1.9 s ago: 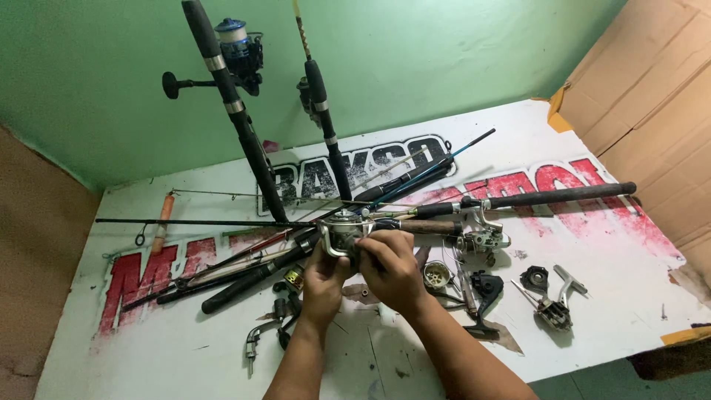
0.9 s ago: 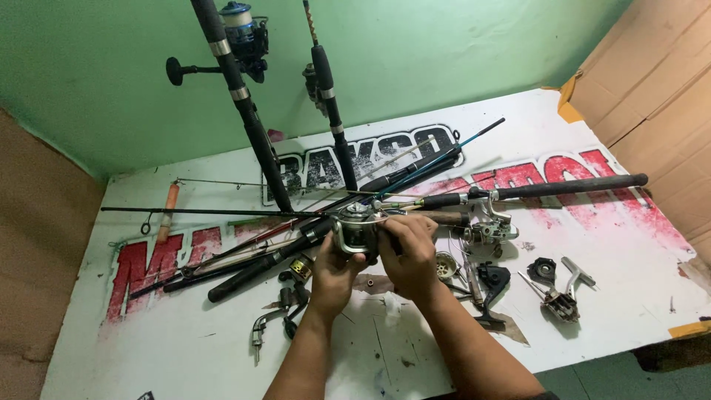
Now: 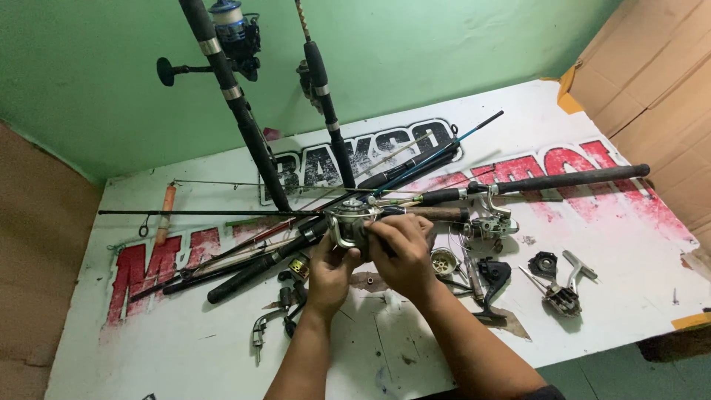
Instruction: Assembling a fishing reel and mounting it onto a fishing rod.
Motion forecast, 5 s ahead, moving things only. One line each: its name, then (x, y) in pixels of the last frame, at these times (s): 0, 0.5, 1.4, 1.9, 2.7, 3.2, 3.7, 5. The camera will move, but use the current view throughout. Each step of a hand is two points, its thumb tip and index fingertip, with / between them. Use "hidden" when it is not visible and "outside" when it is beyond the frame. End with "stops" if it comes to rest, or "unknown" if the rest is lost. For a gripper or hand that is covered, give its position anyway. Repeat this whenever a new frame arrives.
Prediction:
silver spinning reel: (352, 223) (355, 224) (356, 226) (356, 228) (352, 222) (351, 225) (352, 225) (338, 225)
left hand: (360, 249)/(353, 229) (362, 252)/(354, 227) (366, 256)/(358, 228) (370, 253)/(352, 223) (360, 249)/(344, 221) (362, 253)/(342, 217) (361, 253)/(346, 222) (342, 248)/(336, 224)
right hand: (371, 233)/(365, 224) (368, 239)/(361, 232) (366, 241)/(361, 235) (357, 239)/(351, 231) (347, 250)/(342, 241) (372, 239)/(363, 230) (361, 248)/(350, 242) (354, 252)/(342, 247)

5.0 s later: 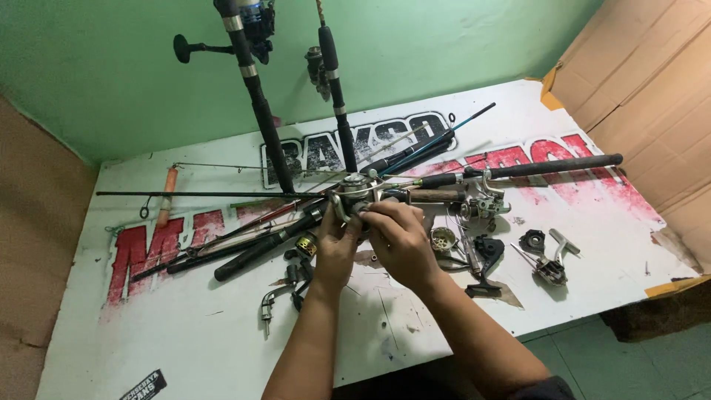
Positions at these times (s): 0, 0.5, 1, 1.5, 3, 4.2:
left hand: (357, 220)/(351, 198) (364, 222)/(354, 194) (368, 226)/(351, 195) (361, 222)/(347, 195) (373, 232)/(350, 198) (366, 223)/(344, 198)
right hand: (371, 221)/(361, 215) (383, 212)/(378, 205) (386, 208)/(382, 202) (377, 220)/(369, 215) (393, 215)/(385, 206) (382, 224)/(368, 216)

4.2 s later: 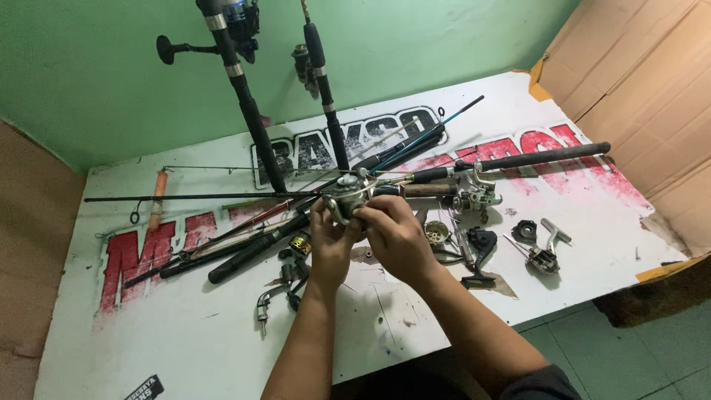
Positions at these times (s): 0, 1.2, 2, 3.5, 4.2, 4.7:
right hand: (373, 220)/(358, 213) (369, 210)/(366, 200) (380, 211)/(378, 205) (376, 215)/(369, 205) (368, 220)/(357, 215) (376, 216)/(367, 207)

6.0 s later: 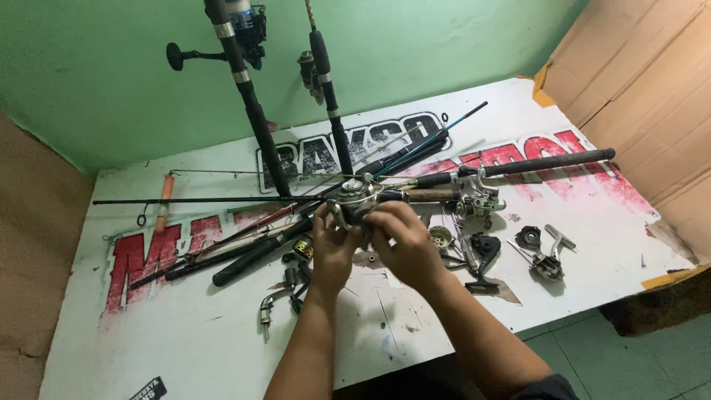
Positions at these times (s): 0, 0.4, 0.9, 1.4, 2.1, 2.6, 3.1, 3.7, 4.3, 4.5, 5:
silver spinning reel: (354, 203) (352, 204) (355, 206) (331, 207) (341, 209) (345, 211) (344, 211) (341, 210) stops
small grey-brown rag: (367, 230) (367, 220) (378, 211) (395, 204) (360, 216) (368, 216) (367, 216) (362, 216) (361, 218) (355, 219) (366, 222)
left hand: (357, 229)/(337, 205) (356, 226)/(335, 200) (360, 229)/(339, 203) (334, 222)/(323, 200) (346, 224)/(335, 208) (357, 222)/(349, 207) (359, 220)/(350, 207) (354, 218)/(345, 206) (325, 218)/(338, 203) (318, 217)/(339, 206) (319, 220)/(332, 204)
right hand: (376, 224)/(366, 217) (378, 219)/(368, 211) (381, 209)/(375, 198) (413, 214)/(413, 189) (363, 217)/(357, 209) (369, 214)/(366, 206) (368, 212)/(365, 206) (366, 215)/(361, 206) (367, 219)/(360, 211) (358, 232)/(352, 222) (369, 225)/(363, 217)

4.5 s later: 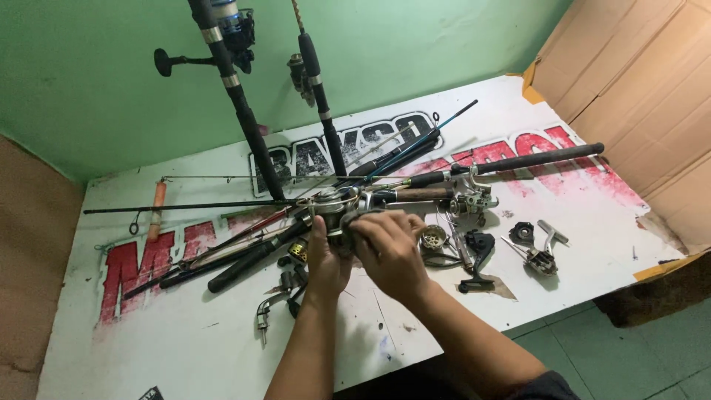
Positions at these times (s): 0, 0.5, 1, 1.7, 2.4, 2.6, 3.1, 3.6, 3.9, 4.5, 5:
left hand: (315, 220)/(336, 208) (317, 222)/(330, 206) (308, 220)/(335, 211) (332, 221)/(336, 206) (332, 224)/(339, 211) (332, 224)/(340, 212) (326, 227)/(342, 215) (329, 225)/(344, 218) (329, 221)/(347, 216) (322, 228)/(349, 223) (313, 228)/(342, 215)

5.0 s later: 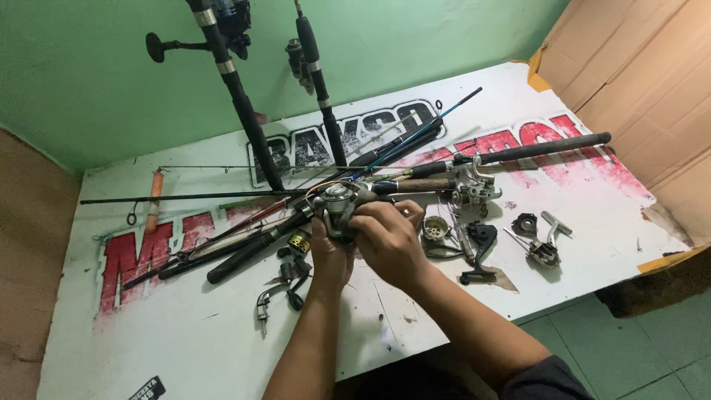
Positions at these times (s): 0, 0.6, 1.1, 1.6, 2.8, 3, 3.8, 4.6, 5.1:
small grey-brown rag: (361, 202) (358, 204) (365, 197) (351, 205) (346, 215) (340, 220) (361, 207) (349, 215) (343, 219)
left hand: (311, 217)/(341, 204) (308, 220)/(331, 202) (314, 219)/(342, 208) (310, 219)/(336, 204) (320, 216)/(345, 207) (322, 219)/(343, 209) (314, 223)/(345, 211) (327, 219)/(339, 208) (327, 215)/(342, 210)
right hand: (361, 227)/(350, 225) (358, 222)/(353, 216) (363, 215)/(356, 204) (352, 214)/(345, 210) (357, 213)/(346, 207) (349, 222)/(336, 217) (362, 213)/(356, 210) (358, 218)/(348, 213) (352, 226)/(342, 219)

